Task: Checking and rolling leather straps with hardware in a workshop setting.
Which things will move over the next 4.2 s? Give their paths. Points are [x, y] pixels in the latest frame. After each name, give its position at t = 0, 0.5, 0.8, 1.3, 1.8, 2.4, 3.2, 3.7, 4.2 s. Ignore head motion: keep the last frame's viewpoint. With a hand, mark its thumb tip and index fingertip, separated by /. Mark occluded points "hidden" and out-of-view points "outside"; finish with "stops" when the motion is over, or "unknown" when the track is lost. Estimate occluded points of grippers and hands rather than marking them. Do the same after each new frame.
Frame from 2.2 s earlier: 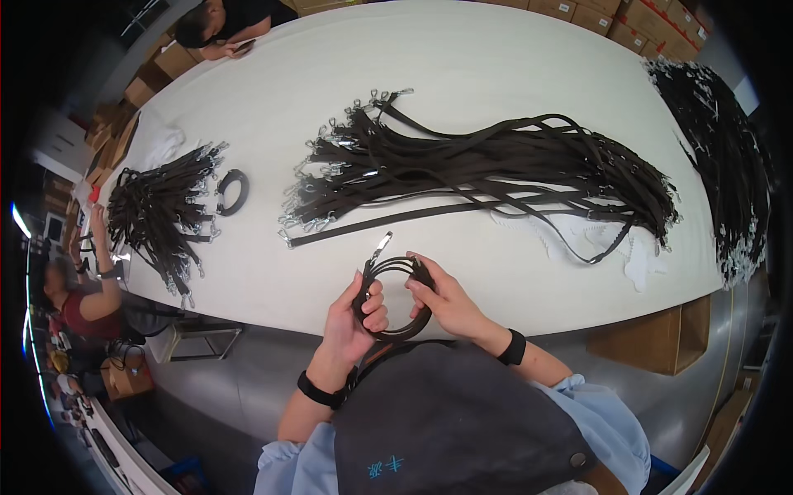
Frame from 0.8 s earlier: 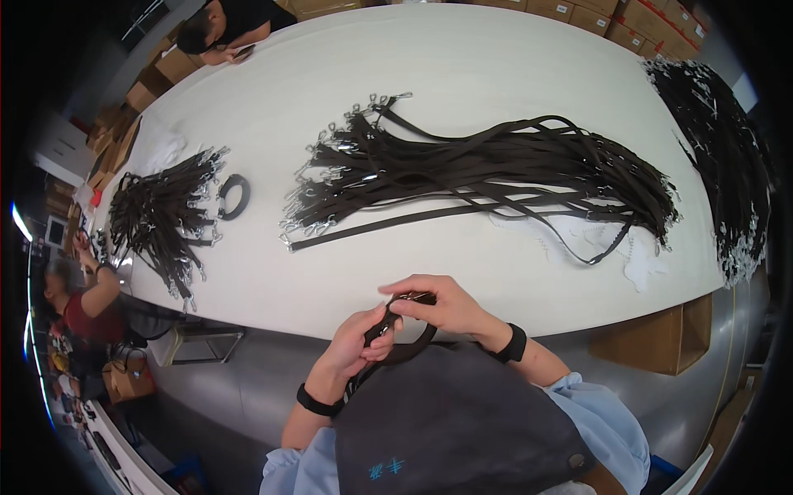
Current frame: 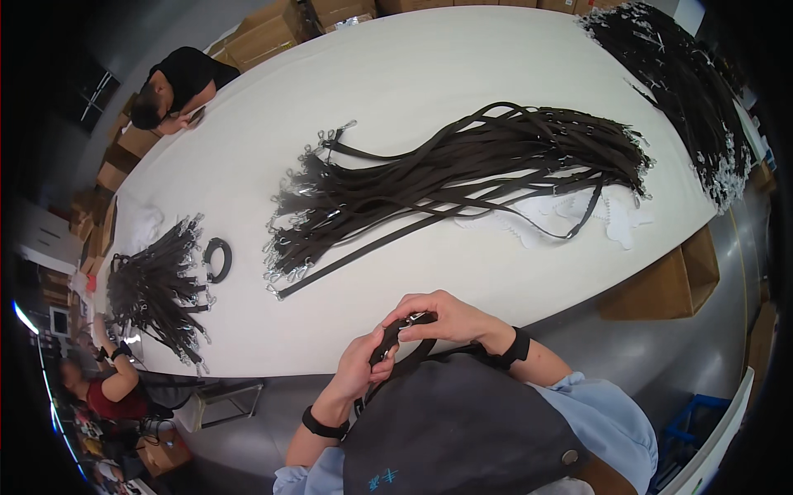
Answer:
dark leather strap with metal clasps: [403, 340] [403, 337] [408, 338] [390, 320] [350, 333] [332, 318] [358, 310] [382, 333] [384, 309]
white paper wrapping strip: hidden hidden hidden [533, 234] [482, 271] [385, 318] [384, 320] [393, 319] [394, 313]
left hand: [376, 323]/[391, 353] [403, 340]/[402, 347] [376, 320]/[388, 342] [364, 304]/[380, 321] [318, 324]/[337, 335] [319, 327]/[342, 316] [354, 335]/[353, 301] [374, 338]/[381, 318] [382, 313]/[380, 310]
right hand: [403, 338]/[389, 326] [400, 325]/[393, 322] [395, 322]/[382, 314] [526, 250]/[529, 234] [494, 281]/[492, 279] [401, 310]/[395, 307] [369, 327]/[367, 324] [397, 319]/[389, 320] [399, 303]/[391, 308]

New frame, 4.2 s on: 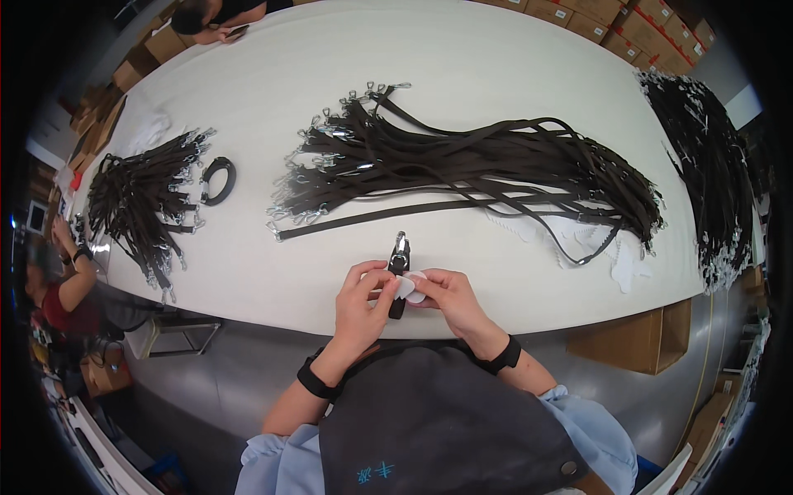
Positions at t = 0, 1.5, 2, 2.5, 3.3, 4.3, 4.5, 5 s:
dark leather strap with metal clasps: [398, 280] [395, 296] [386, 300] [383, 315] [362, 285] [251, 257] stops
white paper wrapping strip: [408, 287] [393, 301] [400, 287] [360, 288] [340, 273] [229, 255] stops
left hand: [397, 284]/[394, 281] [384, 283]/[381, 298] [399, 319]/[383, 294] [355, 310]/[366, 291] [342, 284]/[330, 280] outside outside outside
right hand: [416, 278]/[404, 281] [402, 297]/[402, 309] [416, 284]/[410, 300] [396, 272]/[390, 288] [464, 272]/[459, 278] [697, 215]/[688, 181] [499, 282]/[487, 265] [468, 360]/[460, 348]

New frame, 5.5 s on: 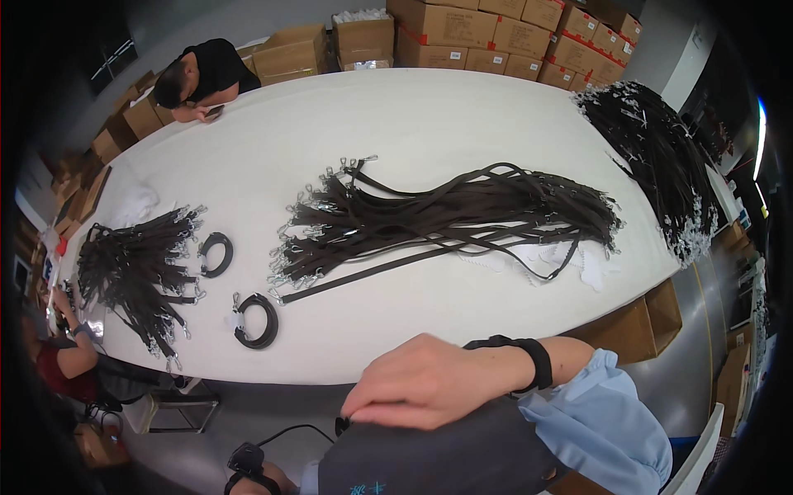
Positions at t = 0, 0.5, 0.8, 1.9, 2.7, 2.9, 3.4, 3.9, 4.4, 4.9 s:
left hand: outside outside outside [309, 395]/[318, 391] [314, 412]/[317, 412] [299, 424]/[301, 424] [293, 420]/[295, 421] [298, 412]/[300, 412] [307, 410]/[308, 410] [311, 413]/[313, 412]
right hand: [368, 418]/[362, 411] outside outside outside outside outside outside [406, 396]/[382, 374] [455, 256]/[454, 252] [447, 259]/[445, 255]

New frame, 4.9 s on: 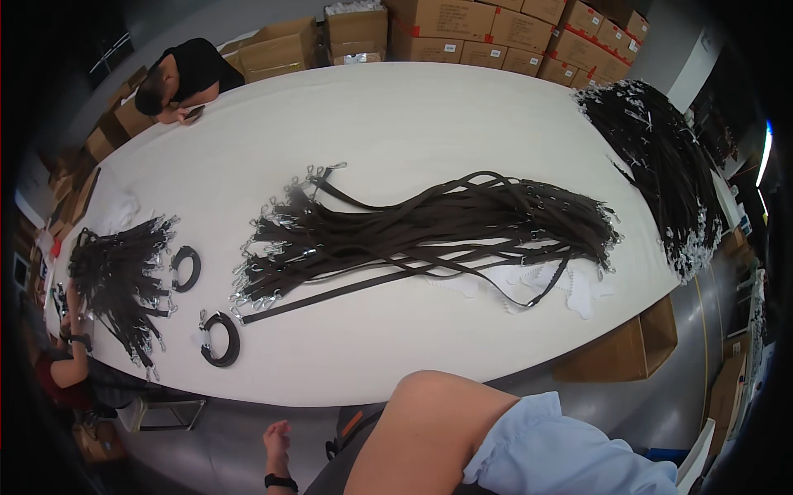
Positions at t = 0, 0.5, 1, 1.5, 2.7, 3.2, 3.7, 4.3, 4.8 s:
dark leather strap with metal clasps: hidden hidden hidden hidden [448, 209] [463, 285] [353, 282] [333, 309] [204, 368]
left hand: [282, 424]/[284, 422] [281, 422]/[284, 420] [263, 417]/[267, 417] [320, 256]/[319, 248] [296, 196]/[309, 197] [249, 391]/[254, 379] [244, 431]/[258, 431] [260, 484]/[276, 488] [249, 463]/[278, 444]
right hand: [408, 288]/[408, 281] outside outside [422, 321]/[420, 323] [424, 314]/[419, 309] [485, 256]/[472, 251] [423, 262]/[416, 246] [352, 247]/[341, 239] [260, 375]/[221, 316]

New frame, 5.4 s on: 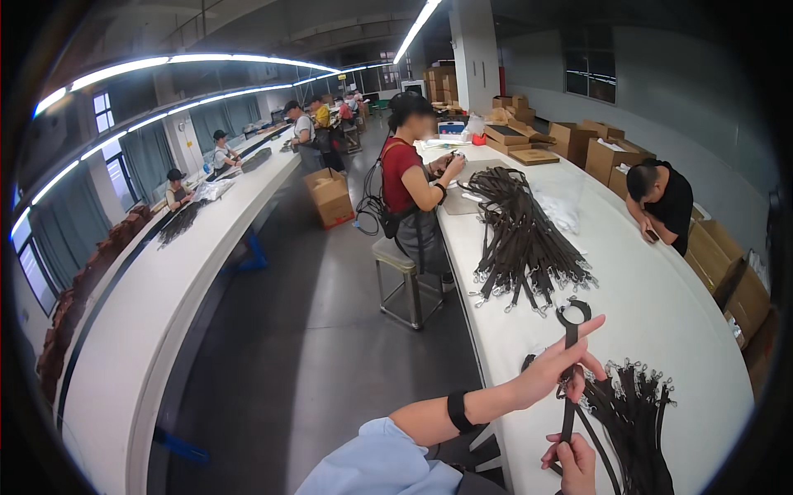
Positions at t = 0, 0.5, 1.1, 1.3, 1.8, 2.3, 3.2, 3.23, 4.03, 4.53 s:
dark leather strap with metal clasps: [569, 418] [557, 444] [564, 416] [569, 429] [553, 444] [579, 436] [595, 425] [595, 423] [591, 404] [584, 424]
left hand: [585, 349]/[598, 323] [578, 395]/[588, 365] [534, 325]/[556, 314] [533, 331]/[551, 317] [574, 411]/[585, 407] [557, 457]/[544, 469] [581, 403]/[565, 431] [581, 392]/[569, 420] [593, 344]/[607, 355] [605, 373]/[606, 379]
right hand: [562, 445]/[551, 439] [548, 459]/[549, 444] [563, 453]/[576, 435] [566, 451]/[578, 433] [565, 454]/[572, 444] [597, 443]/[599, 435] [594, 442]/[598, 427] [595, 443]/[602, 423] [566, 450]/[559, 448] [586, 467]/[595, 453]

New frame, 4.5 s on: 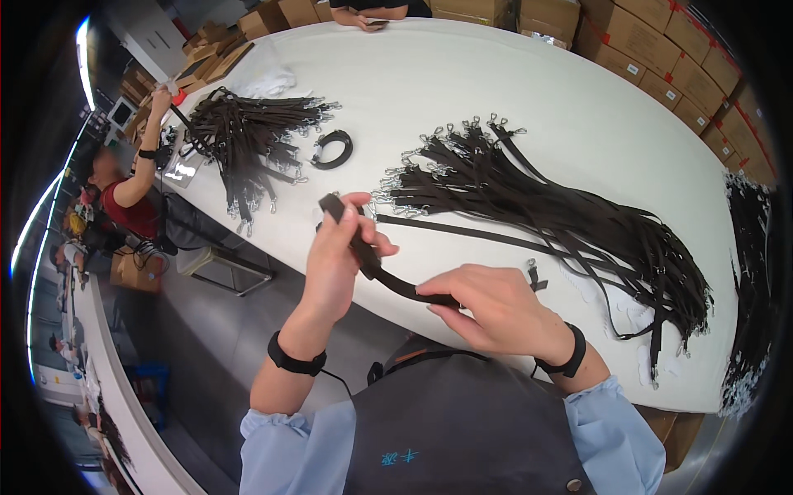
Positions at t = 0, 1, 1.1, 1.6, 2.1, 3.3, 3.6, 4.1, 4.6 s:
dark leather strap with metal clasps: [382, 275] [428, 302] [427, 301] [430, 284] [360, 203] [507, 254] [492, 253] [512, 260] [459, 265]
left hand: [347, 204]/[369, 200] [415, 290]/[415, 332] [414, 290]/[416, 329] [410, 268]/[423, 301] [247, 205]/[251, 198] [510, 286]/[523, 275] [451, 254]/[452, 246] [266, 309]/[278, 344] [442, 258]/[448, 303]
right hand: [441, 310]/[430, 293] [472, 272]/[475, 291] [474, 273]/[476, 297] [480, 291]/[470, 269] [510, 275]/[506, 233] [559, 239]/[550, 201] [563, 261]/[558, 251] [667, 186]/[663, 213] [471, 285]/[454, 233]

